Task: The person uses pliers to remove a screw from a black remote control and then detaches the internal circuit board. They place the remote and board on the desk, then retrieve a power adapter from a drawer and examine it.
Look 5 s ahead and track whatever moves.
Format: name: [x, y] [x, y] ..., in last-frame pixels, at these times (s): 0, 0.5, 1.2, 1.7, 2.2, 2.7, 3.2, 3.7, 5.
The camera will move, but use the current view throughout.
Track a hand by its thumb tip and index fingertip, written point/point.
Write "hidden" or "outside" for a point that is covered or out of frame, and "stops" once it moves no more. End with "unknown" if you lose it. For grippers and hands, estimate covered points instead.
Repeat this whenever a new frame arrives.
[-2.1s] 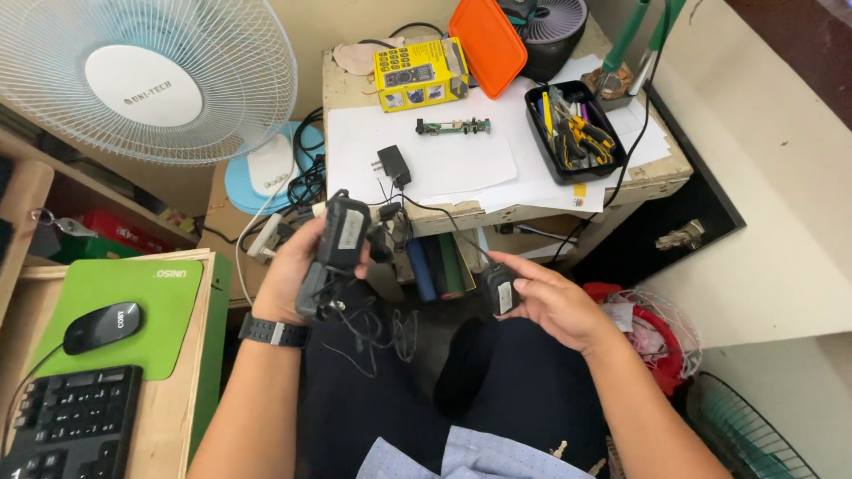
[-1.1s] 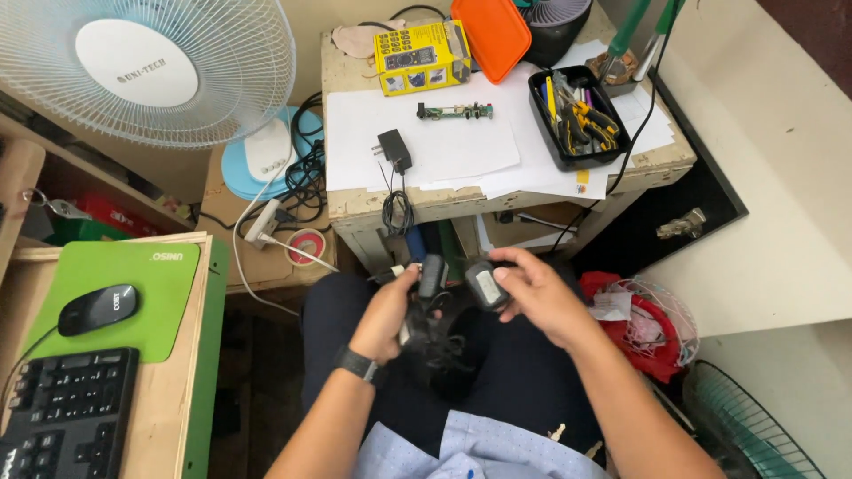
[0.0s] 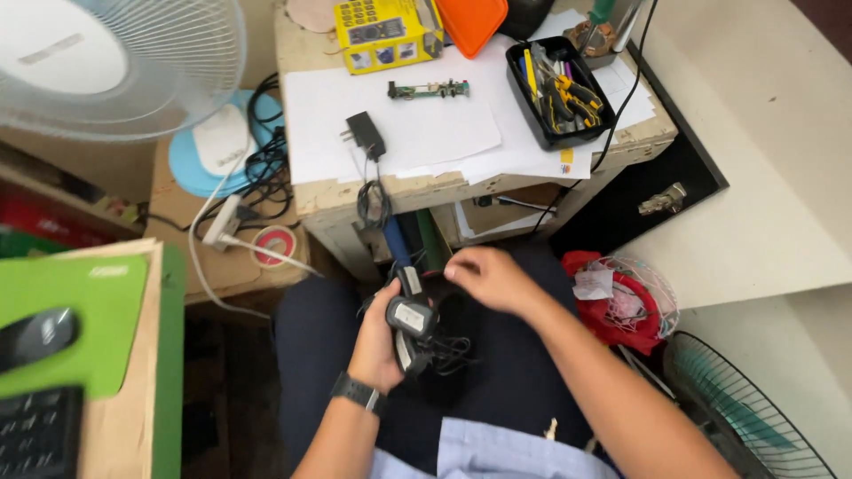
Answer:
bunch of black power adapters with cords: [411, 343] [428, 312] [413, 316] [399, 320] [412, 335] [424, 333] [452, 257] [462, 228] hidden
black power adapter with white label: [410, 317] [431, 302] [415, 302] [401, 300] [421, 314] [433, 319] hidden hidden hidden
black power adapter with bundled cord: hidden hidden hidden [459, 264] [494, 283] [472, 334] [478, 299] [487, 249] hidden
left hand: [403, 274]/[422, 293] [412, 264]/[438, 276] [396, 267]/[417, 269] [381, 270]/[403, 272] [403, 279]/[419, 296] [429, 274]/[423, 282] [464, 208]/[446, 222] [476, 185]/[457, 193] [450, 208]/[444, 201]
right hand: [448, 268]/[447, 265] [478, 232]/[478, 221] [466, 210]/[463, 215] [497, 209]/[486, 235] [514, 218]/[490, 237] [466, 277]/[458, 274] [457, 238]/[470, 231] [472, 198]/[475, 207] [481, 180]/[479, 186]

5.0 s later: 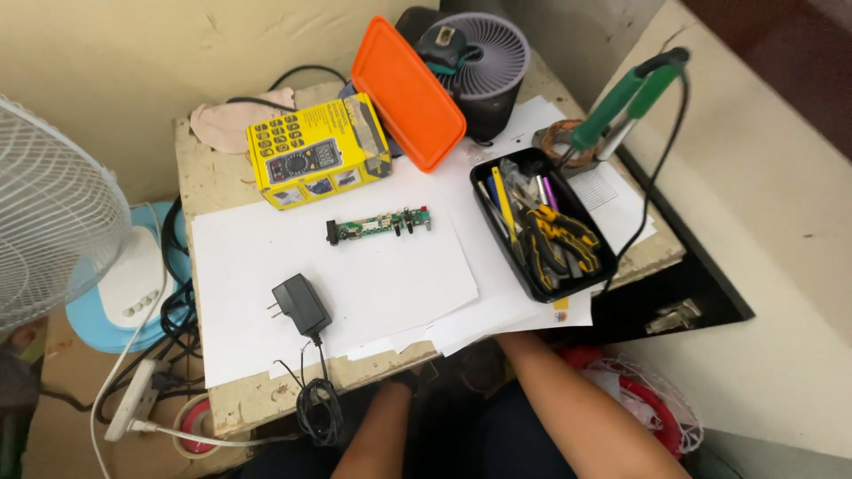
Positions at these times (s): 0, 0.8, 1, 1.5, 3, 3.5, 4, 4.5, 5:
black two-prong adapter with coiled bare-ended cord: [302, 306] [302, 306] [302, 306] [301, 343] [307, 335] [293, 351] [294, 359] [291, 369] [297, 370]
left hand: [428, 326]/[420, 310] outside outside outside/[320, 442] outside outside outside outside outside
right hand: [462, 305]/[460, 307] [395, 441]/[378, 412] [331, 405]/[307, 382] outside/[298, 451] [387, 472]/[392, 429] outside outside outside outside

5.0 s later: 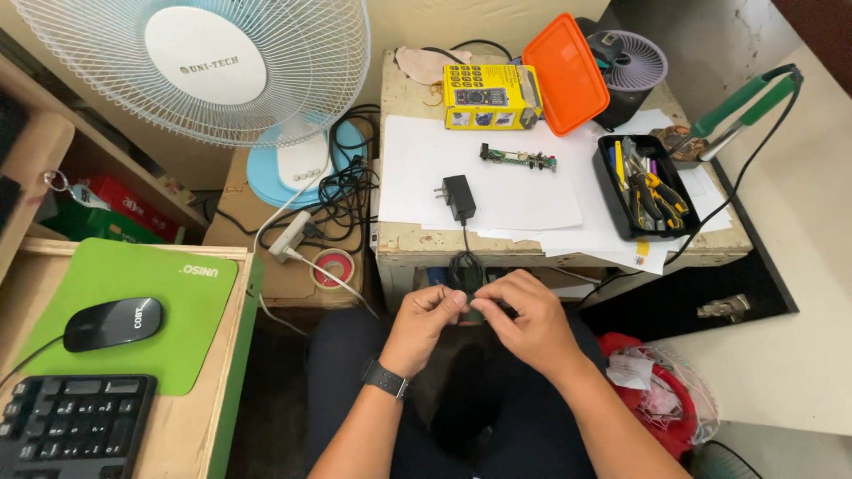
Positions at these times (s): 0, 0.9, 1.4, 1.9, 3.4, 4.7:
left hand: [464, 290]/[466, 308] [458, 290]/[462, 305] [462, 292]/[464, 306] [462, 293]/[462, 291] [458, 289]/[461, 304] [458, 291]/[463, 304]
right hand: [476, 298]/[475, 299] [484, 302]/[478, 272] [479, 301]/[474, 310] [488, 296]/[484, 288] [474, 298]/[468, 300] [475, 297]/[471, 302]

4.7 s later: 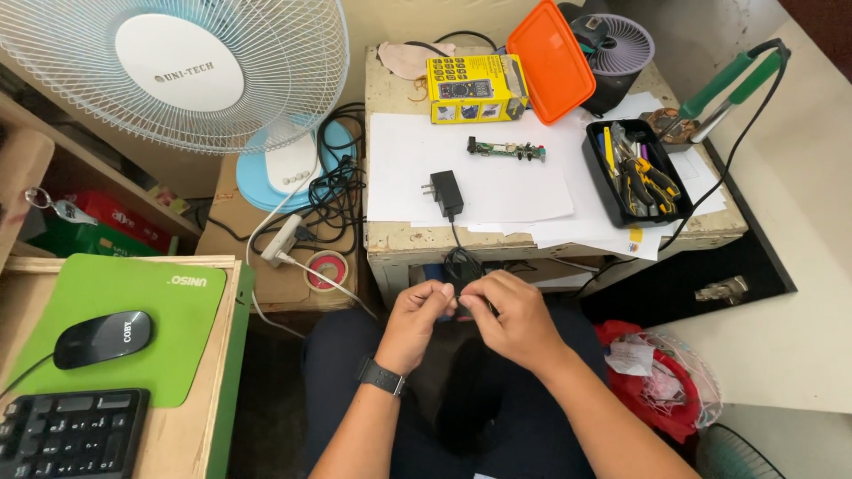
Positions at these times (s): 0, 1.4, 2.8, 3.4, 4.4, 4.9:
right hand: [466, 293]/[463, 299] [474, 286]/[470, 297] [542, 255]/[535, 280] [472, 292]/[470, 297] [474, 285]/[473, 294] [484, 264]/[487, 293]

